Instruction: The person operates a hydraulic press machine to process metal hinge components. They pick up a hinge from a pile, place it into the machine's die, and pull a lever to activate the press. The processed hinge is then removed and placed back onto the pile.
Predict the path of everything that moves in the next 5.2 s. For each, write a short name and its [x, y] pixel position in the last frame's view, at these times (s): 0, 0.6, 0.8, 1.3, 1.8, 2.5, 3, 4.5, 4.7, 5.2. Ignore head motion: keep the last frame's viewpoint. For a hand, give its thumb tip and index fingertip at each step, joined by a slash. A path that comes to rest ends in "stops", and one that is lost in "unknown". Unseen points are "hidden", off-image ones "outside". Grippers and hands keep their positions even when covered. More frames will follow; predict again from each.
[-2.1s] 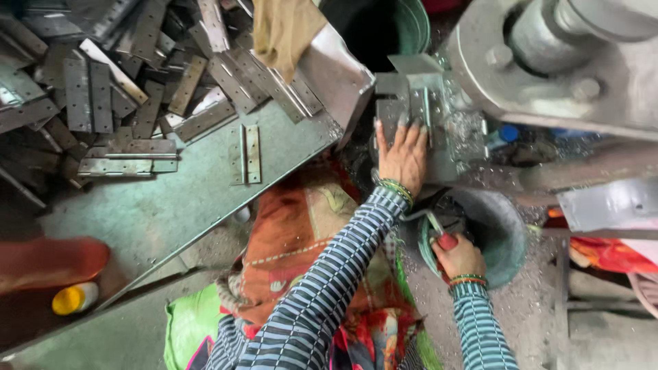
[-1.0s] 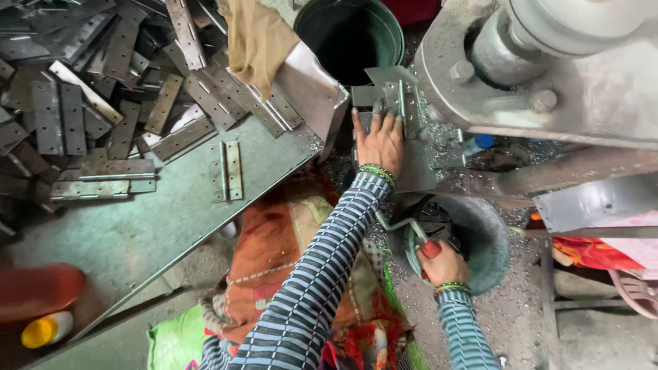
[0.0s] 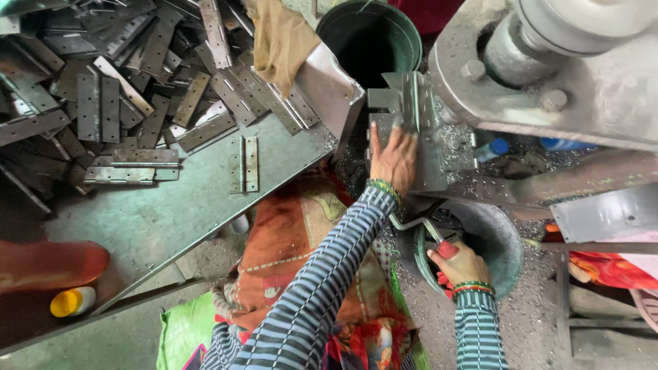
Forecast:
steel hinge: [244, 164] [244, 164] [232, 154] [245, 156] [386, 157] [424, 160] [419, 154] [417, 110] [417, 119] [444, 202]
left hand: [408, 159]/[415, 134] [275, 164]/[261, 144] [255, 157]/[232, 146] [269, 159]/[238, 149] [394, 177]/[368, 152] [437, 195]/[421, 157] [420, 182]/[417, 156] [421, 146]/[413, 113] [426, 159]/[416, 124] [422, 197]/[437, 184]
right hand: [430, 253]/[443, 257] [426, 246]/[441, 248] [428, 247]/[444, 248] [427, 246]/[442, 247] [427, 251]/[445, 247] [439, 253]/[456, 254] [441, 258]/[456, 260] [427, 256]/[439, 257] [434, 253]/[451, 253] [434, 251]/[447, 249]

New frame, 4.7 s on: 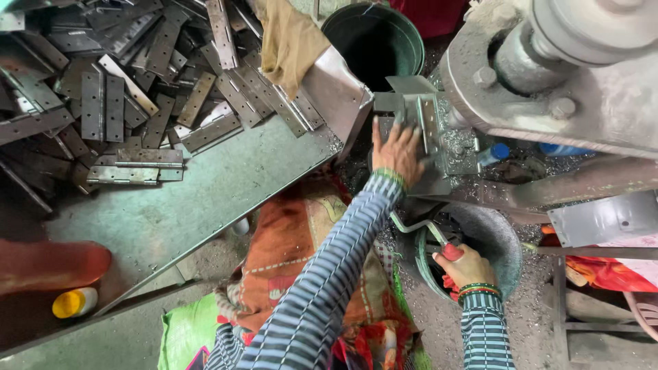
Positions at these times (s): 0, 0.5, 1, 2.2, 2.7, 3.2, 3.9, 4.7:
steel hinge: [422, 123] [446, 202] [424, 159] [422, 149] [424, 146] [424, 134] [419, 116] hidden
left hand: [428, 163]/[418, 128] [424, 200]/[439, 188] [429, 204]/[431, 172] [427, 188]/[418, 156] [421, 188]/[417, 159] [418, 166]/[420, 144] [408, 144]/[413, 124] [348, 178]/[351, 156]

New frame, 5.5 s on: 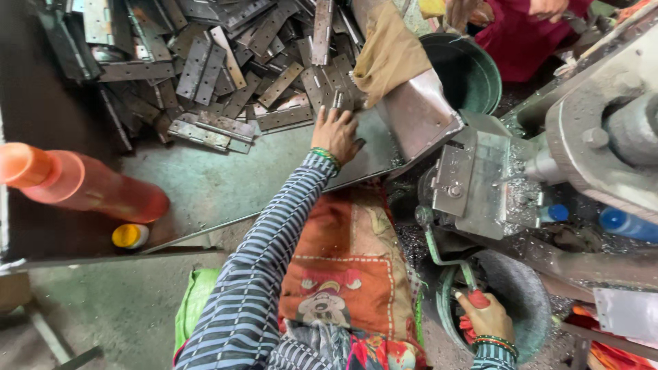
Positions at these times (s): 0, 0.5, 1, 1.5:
steel hinge: [339, 105] [302, 145] [304, 142] [380, 176]
left hand: [362, 145]/[354, 124] [296, 152]/[300, 132] [292, 141]/[292, 128] [367, 186]/[360, 177]

